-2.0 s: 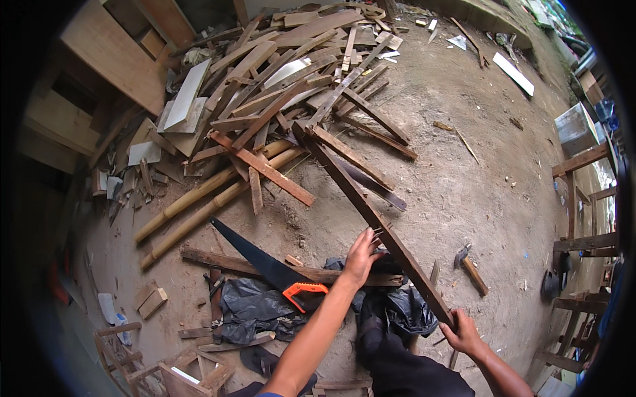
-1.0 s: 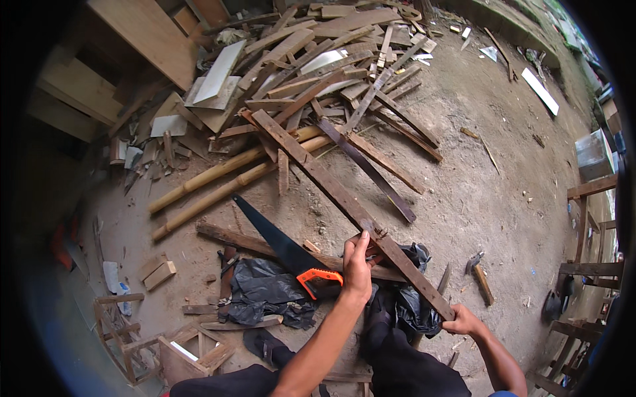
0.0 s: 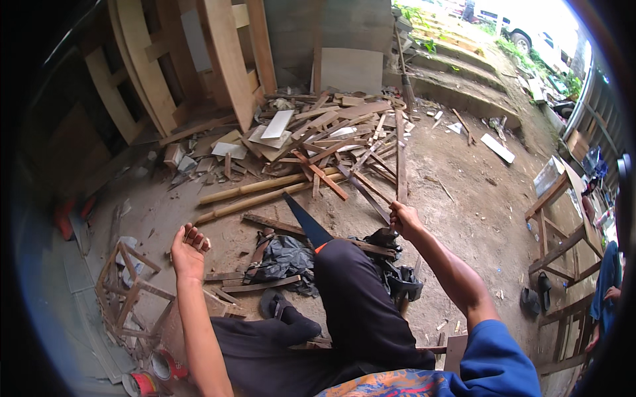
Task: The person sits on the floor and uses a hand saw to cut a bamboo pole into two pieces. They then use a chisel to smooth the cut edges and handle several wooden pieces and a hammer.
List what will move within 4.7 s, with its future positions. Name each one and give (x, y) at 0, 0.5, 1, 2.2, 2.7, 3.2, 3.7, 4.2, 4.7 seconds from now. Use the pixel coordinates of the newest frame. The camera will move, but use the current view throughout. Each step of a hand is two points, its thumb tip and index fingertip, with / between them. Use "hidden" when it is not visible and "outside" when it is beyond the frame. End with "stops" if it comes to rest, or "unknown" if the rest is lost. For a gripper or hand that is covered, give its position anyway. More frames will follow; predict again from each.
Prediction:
long dark wooden plank: (400, 164) (269, 172) (241, 220) (298, 190) stops
left hand: (182, 228)/(189, 225) (192, 237)/(201, 235) (200, 258)/(209, 257) (230, 228)/(233, 228) (253, 222)/(252, 220) (265, 220)/(261, 218) (253, 224)/(250, 222) (237, 229)/(237, 231) (226, 232)/(228, 231)
right hand: (390, 205)/(392, 208) (312, 209)/(323, 214) (298, 261)/(308, 263) (382, 229)/(387, 220) (367, 203)/(371, 200) (342, 212)/(347, 209) (324, 178)/(326, 181) (324, 149)/(320, 138) (325, 148)/(328, 143)

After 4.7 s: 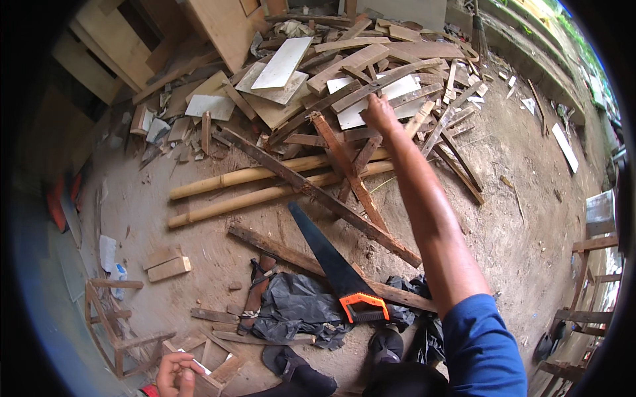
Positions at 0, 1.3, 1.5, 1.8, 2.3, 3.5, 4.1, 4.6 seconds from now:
short brown wooden slat with nails: (380, 124) (467, 185) (547, 214) (562, 270) outside outside outside outside
left hand: (189, 369)/(192, 357) (225, 392)/(224, 378) outside/(231, 391) outside outside outside outside outside
right hand: (363, 109)/(368, 99) (476, 200)/(465, 194) (539, 224)/(529, 231) (544, 302)/(532, 305) outside outside outside outside

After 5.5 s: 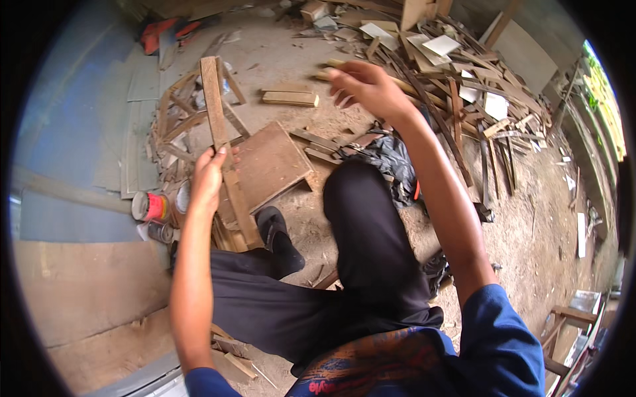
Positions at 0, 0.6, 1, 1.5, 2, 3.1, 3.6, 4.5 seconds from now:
short brown wooden slat with nails: (224, 149) (244, 136) (310, 106) (336, 112) (321, 116) (298, 153) (297, 162) (301, 163)
claw hammer with wooden handle: (489, 283) (489, 283) (489, 283) (485, 286) (469, 283) (340, 180) (338, 178) (320, 158)
left hand: (220, 147)/(229, 147) (245, 134)/(247, 132) (303, 112)/(306, 109) (324, 121)/(325, 113) (314, 126)/(312, 116) (299, 153)/(298, 144) (296, 161)/(291, 155) (305, 167)/(297, 154)
right hand: (325, 88)/(326, 91) (383, 177)/(383, 188) (419, 209)/(421, 212) (476, 278)/(485, 280) (470, 278)/(475, 283) (340, 200)/(338, 183) (335, 188)/(338, 184) (322, 168)/(325, 158)

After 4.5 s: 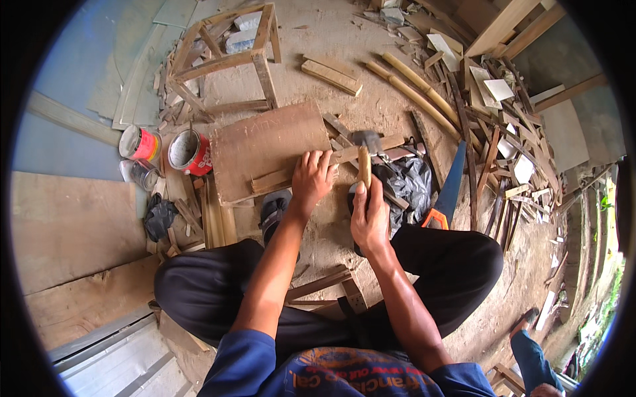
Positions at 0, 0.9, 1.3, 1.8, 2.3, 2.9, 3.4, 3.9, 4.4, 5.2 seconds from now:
short brown wooden slat with nails: (330, 161) (319, 130) (351, 123) (349, 121) (357, 89) (352, 89) (343, 86) (325, 94) (252, 96) (289, 138)
claw hammer with wooden handle: (365, 177) (380, 205) (355, 269) (330, 267) (348, 239) (359, 204) (344, 208) (334, 208) (349, 221) (423, 207)
left hand: (333, 166)/(330, 149) (320, 136)/(316, 134) (315, 136)/(324, 133) (293, 135)/(306, 122) (284, 135)/(265, 119) (284, 136)/(262, 127) (279, 143)/(260, 136) (279, 162)/(268, 159) (240, 150)/(229, 149) (334, 206)/(333, 202)
right hand: (360, 186)/(365, 174) (377, 197)/(361, 198) (354, 245)/(336, 248) (345, 230)/(330, 229) (368, 207)/(345, 198) (362, 186)/(338, 187) (348, 185)/(324, 189) (349, 178)/(329, 180) (345, 205)/(343, 210) (422, 197)/(409, 199)

